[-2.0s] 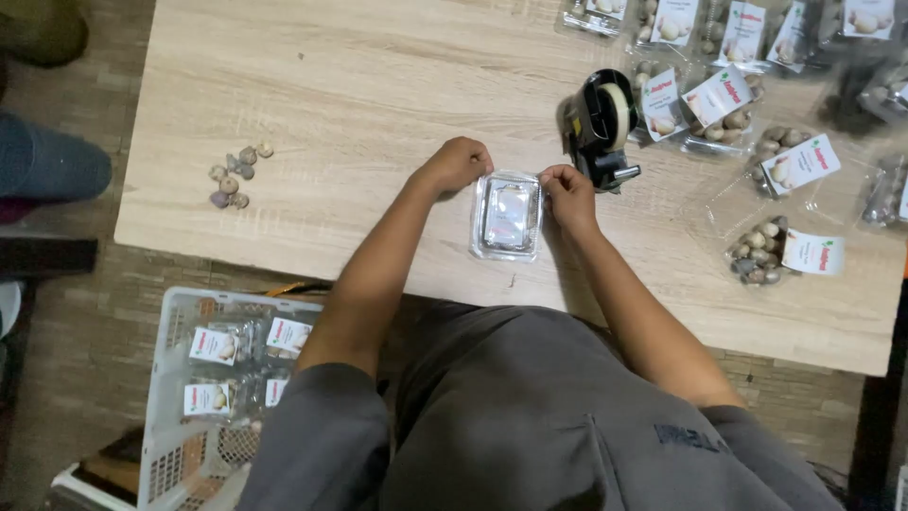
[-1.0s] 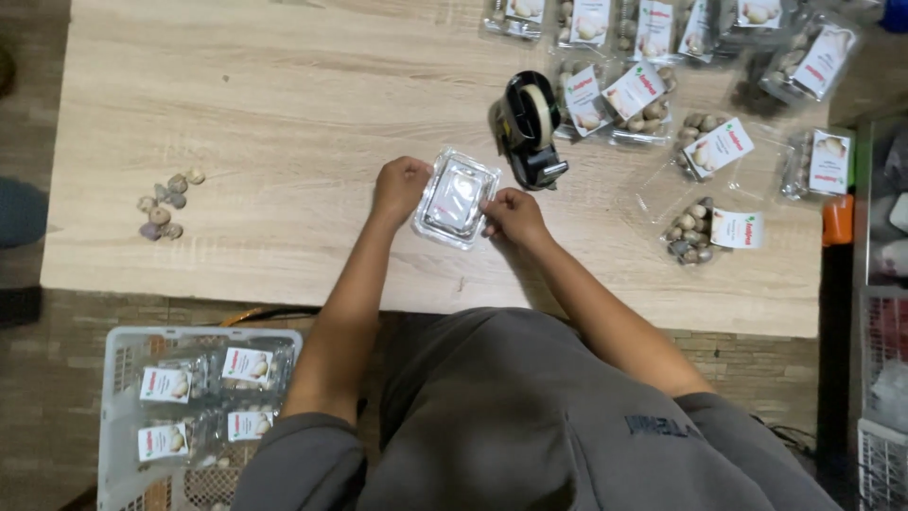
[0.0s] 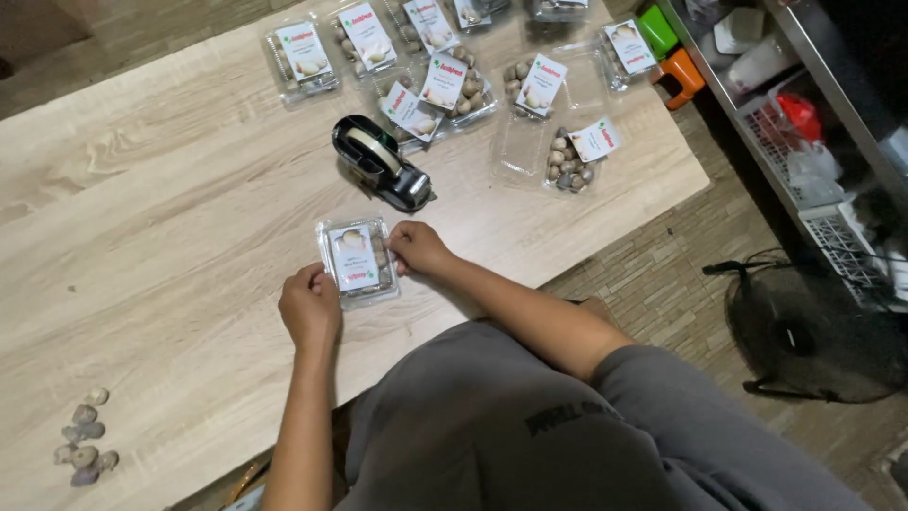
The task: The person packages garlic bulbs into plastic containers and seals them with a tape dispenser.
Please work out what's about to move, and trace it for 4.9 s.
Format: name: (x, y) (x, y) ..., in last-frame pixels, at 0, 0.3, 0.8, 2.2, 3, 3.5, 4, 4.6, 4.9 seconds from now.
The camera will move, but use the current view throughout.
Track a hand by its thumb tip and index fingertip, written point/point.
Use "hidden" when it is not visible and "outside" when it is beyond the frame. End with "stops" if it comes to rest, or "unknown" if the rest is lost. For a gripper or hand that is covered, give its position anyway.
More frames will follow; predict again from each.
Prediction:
clear plastic garlic container: (357, 261) (359, 261) (359, 260) (344, 235) (337, 235) (336, 244) (332, 263) (341, 266) (336, 271)
left hand: (323, 280)/(319, 270) (325, 280)/(323, 274) (321, 264)/(327, 263) (312, 283)/(316, 274) (322, 280)/(327, 278) (324, 291)/(327, 286) (319, 314)/(329, 312) (302, 335)/(301, 328) (296, 309)/(295, 299)
right hand: (388, 240)/(389, 247) (390, 241)/(388, 248) (391, 243)/(391, 250) (375, 250)/(384, 256) (363, 251)/(373, 258) (357, 269)/(366, 276) (360, 248)/(360, 243) (367, 235)/(370, 217) (358, 243)/(360, 235)

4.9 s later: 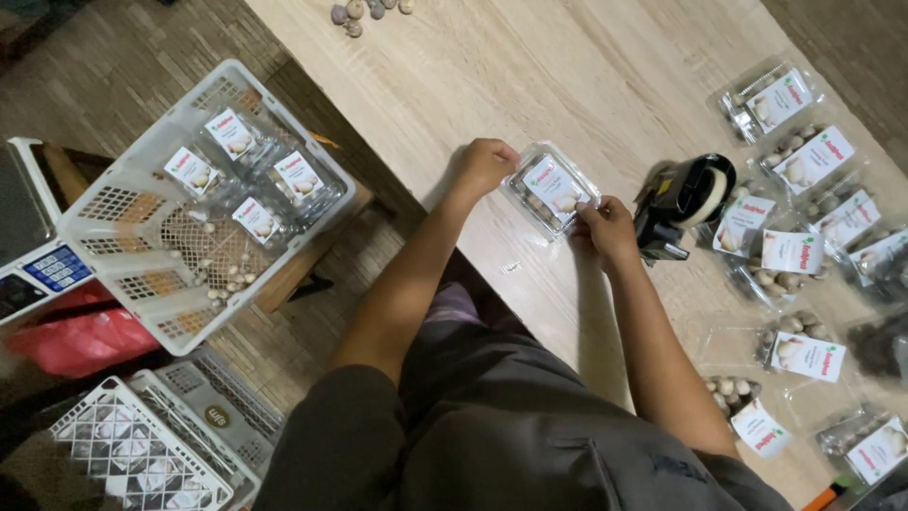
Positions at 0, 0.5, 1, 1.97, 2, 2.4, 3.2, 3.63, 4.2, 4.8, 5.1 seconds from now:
clear plastic garlic container: (550, 190) (553, 188) (539, 192) (293, 207) (278, 205) (19, 142) outside outside (185, 201) (266, 230) (281, 214)
left hand: (512, 164)/(519, 159) (514, 167)/(520, 156) (509, 194)/(502, 194) (305, 244)/(269, 222) (291, 246)/(252, 223) (2, 225)/outside outside outside (183, 229)/(157, 216) (278, 250)/(265, 241) (256, 250)/(243, 246)
right hand: (580, 204)/(585, 204) (578, 205)/(584, 206) (580, 205)/(580, 212) (327, 212)/(325, 198) (310, 213)/(307, 198) (99, 166)/(104, 137) outside outside (210, 200)/(212, 202) (269, 236)/(285, 219) (267, 237)/(277, 230)

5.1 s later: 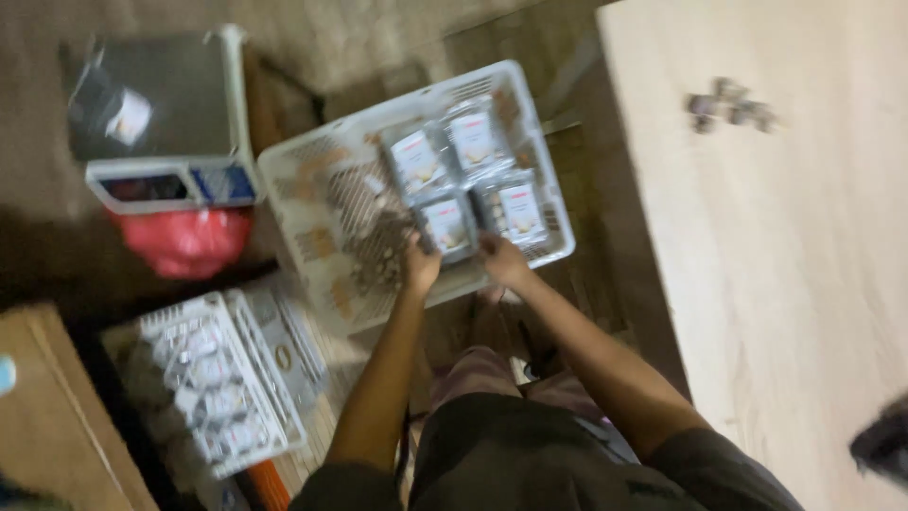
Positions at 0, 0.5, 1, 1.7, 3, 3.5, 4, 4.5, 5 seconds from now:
clear plastic garlic container: hidden outside outside outside (895, 347) (854, 284) (852, 284) (852, 284) (861, 286)
white garlic label card: hidden outside outside outside outside (884, 293) (855, 284) (887, 289) (867, 286)
left hand: (438, 244)/(420, 230) (577, 301)/(584, 288) (763, 473)/(771, 470) outside (848, 314)/(853, 304) (829, 253)/(822, 241) (882, 220)/outside (839, 296)/(867, 289) (847, 247)/(878, 211)
right hand: (476, 250)/(478, 241) (606, 321)/(601, 315) (770, 470)/(764, 459) outside (907, 360)/(899, 359) (876, 306)/(869, 307) (876, 297)/(883, 287) (870, 291)/outside (833, 286)/(860, 276)

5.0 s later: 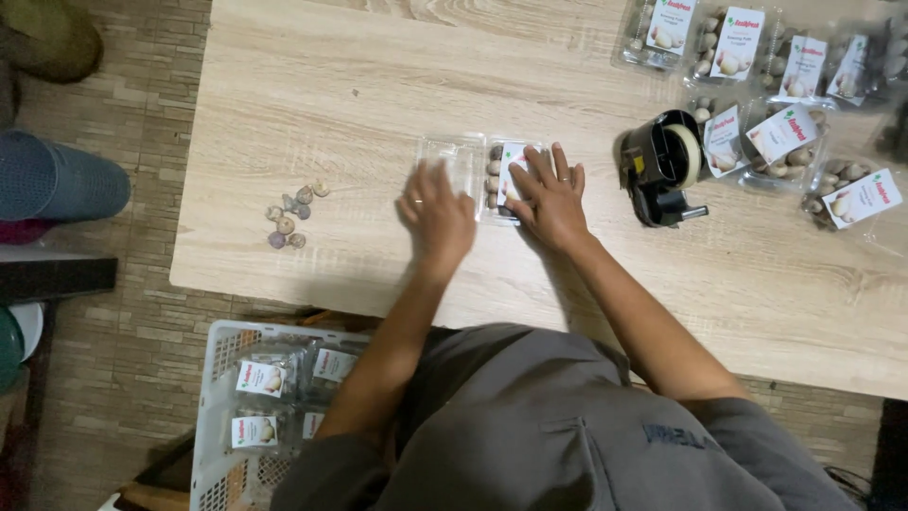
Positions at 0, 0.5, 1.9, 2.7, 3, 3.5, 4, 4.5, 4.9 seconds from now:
strip of clear tape: hidden hidden hidden hidden hidden (711, 251) (715, 283) (699, 278) (643, 280)
left hand: (461, 199)/(443, 162) (496, 177)/(494, 147) (542, 182)/(536, 160) (615, 202)/(622, 196) (684, 231)/(682, 212) (682, 229)/(682, 213) (689, 230)/(684, 234) (695, 229)/(691, 228) (629, 228)/(625, 208)
right hand: (506, 201)/(512, 170) (508, 206)/(520, 170) (694, 220)/(686, 214) (680, 190)/(674, 198) (679, 192)/(676, 197) (718, 269)/(716, 279) (724, 332)/(721, 336) (707, 325)/(702, 329) (670, 312)/(662, 313)

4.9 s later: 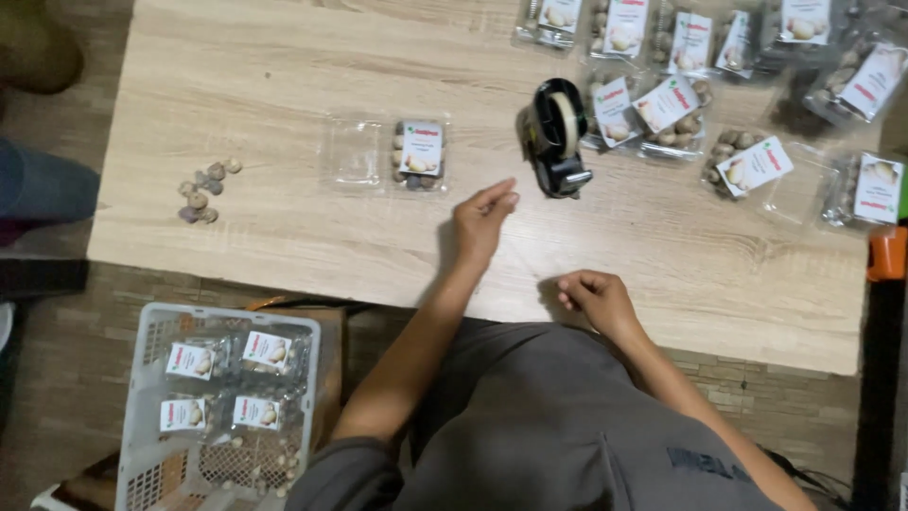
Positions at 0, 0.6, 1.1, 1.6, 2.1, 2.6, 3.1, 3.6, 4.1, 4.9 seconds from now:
clear plastic garlic container: (420, 153) (420, 153) (424, 156) (428, 164) (426, 161) (430, 161) (432, 166) stops
strip of clear tape: (533, 248) (341, 183) (401, 177) (450, 170) (444, 148) (448, 141) (446, 145) stops
left hand: (515, 197)/(510, 178) (300, 141)/(301, 138) (363, 120)/(370, 119) (438, 111)/(440, 110) (442, 93)/(443, 97) (446, 85)/(444, 90) (444, 92)/(442, 98) (435, 92)/(435, 98) (431, 100)/(430, 110) (421, 103)/(424, 115)
right hand: (562, 281)/(557, 283) (380, 220)/(377, 225) (425, 225)/(422, 230) (461, 228)/(455, 228) (446, 198)/(437, 208) (448, 192)/(441, 198) (448, 191)/(441, 198) (448, 190)/(441, 198) (447, 192)/(440, 199) (453, 197)/(446, 203)

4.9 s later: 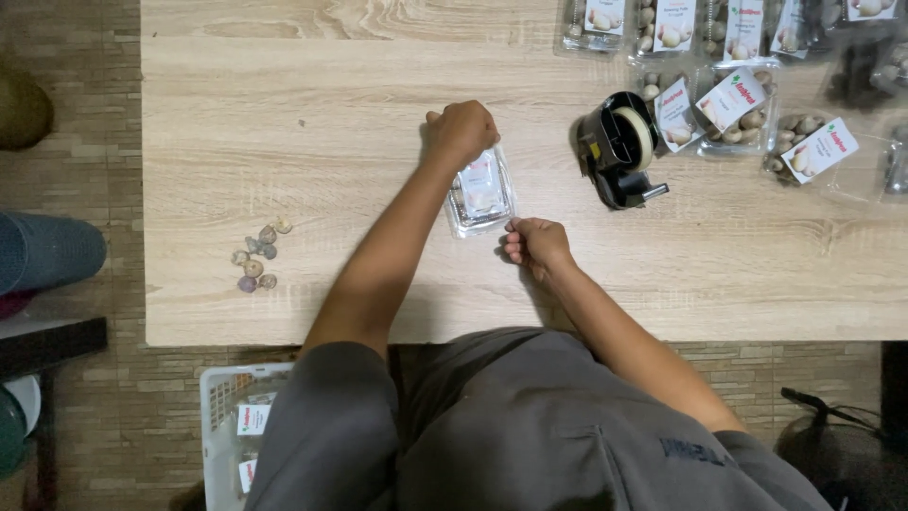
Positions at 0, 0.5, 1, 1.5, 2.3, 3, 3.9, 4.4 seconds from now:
clear plastic garlic container: (480, 190) (479, 190) (477, 194) (476, 195) (475, 196) (474, 198) (479, 221) (481, 220)
white garlic label card: (482, 183) (480, 184) (478, 187) (478, 186) (477, 187) (477, 191) (479, 217) (482, 218)
strip of clear tape: (506, 179) (508, 182) (506, 185) (507, 190) (504, 189) (504, 183) (492, 193) (495, 194)
left hand: (485, 136)/(490, 148) (501, 141)/(494, 148) (494, 144)/(497, 147) (485, 144)/(493, 153) (485, 146)/(492, 153) (484, 147)/(488, 153) (445, 187)/(448, 194) (493, 184)/(494, 190)
right hand: (515, 220)/(507, 227) (514, 221)/(508, 229) (515, 225)/(508, 231) (541, 248)/(534, 257) (518, 228)/(509, 231) (520, 218)/(515, 221) (531, 209)/(524, 211) (531, 197)/(528, 191)

